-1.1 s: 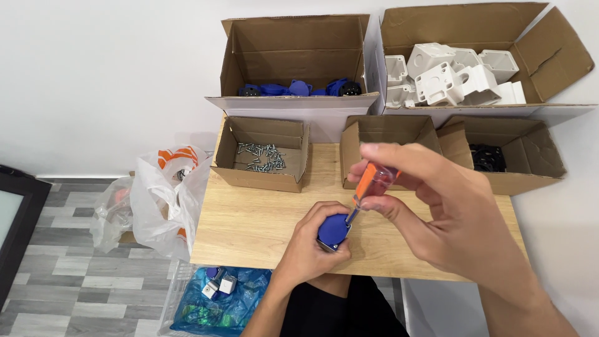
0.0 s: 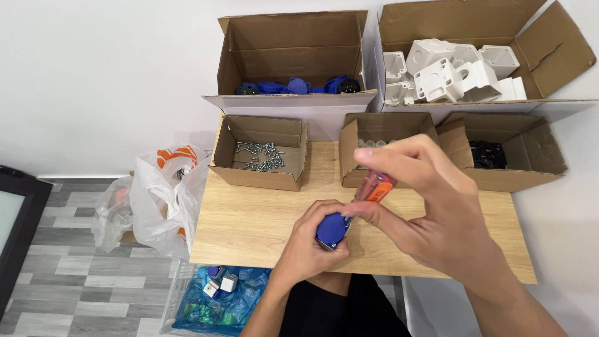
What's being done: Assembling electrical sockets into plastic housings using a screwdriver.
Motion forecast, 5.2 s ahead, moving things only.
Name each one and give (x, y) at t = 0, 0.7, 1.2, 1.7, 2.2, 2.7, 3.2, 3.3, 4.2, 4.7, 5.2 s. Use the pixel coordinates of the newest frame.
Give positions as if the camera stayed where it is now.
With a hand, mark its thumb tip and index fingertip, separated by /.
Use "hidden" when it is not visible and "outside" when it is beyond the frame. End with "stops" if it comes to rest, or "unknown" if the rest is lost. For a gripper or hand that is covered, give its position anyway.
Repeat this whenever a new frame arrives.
right hand: (349, 210)/(363, 158) (339, 221)/(359, 171) (369, 209)/(359, 177) (350, 204)/(352, 164) (353, 203)/(358, 159) (369, 202)/(360, 143) (354, 203)/(367, 158) (353, 207)/(362, 158) (366, 205)/(357, 158) (342, 204)/(359, 169) (357, 209)/(356, 167)

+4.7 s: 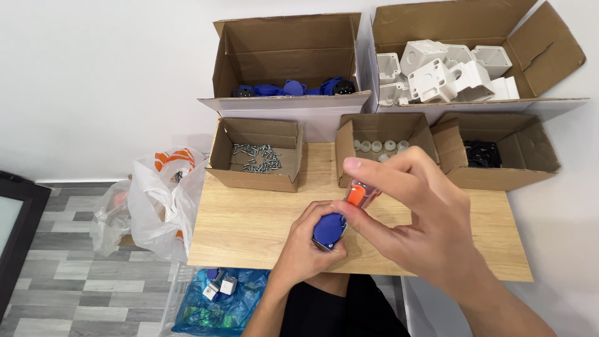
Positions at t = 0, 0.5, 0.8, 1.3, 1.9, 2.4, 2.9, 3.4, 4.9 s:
orange-handled screwdriver: (356, 198) (353, 197) (358, 196) (355, 198) (354, 198) (360, 195) (357, 195) (364, 192) (406, 206)
blue-capped socket in white housing: (328, 230) (328, 230) (328, 231) (328, 230) (328, 230) (329, 230) (329, 230) (329, 231) (292, 225)
left hand: (338, 241)/(343, 208) (340, 242)/(345, 209) (339, 242)/(343, 211) (340, 242)/(345, 209) (339, 242)/(343, 210) (340, 241)/(343, 209) (340, 241)/(343, 210) (341, 239)/(343, 210) (291, 241)/(280, 200)
right hand: (336, 203)/(352, 167) (351, 208)/(349, 166) (333, 214)/(358, 164) (352, 207)/(351, 171) (357, 211)/(344, 163) (343, 203)/(365, 161) (357, 210)/(360, 159) (356, 207)/(381, 161) (436, 213)/(464, 199)

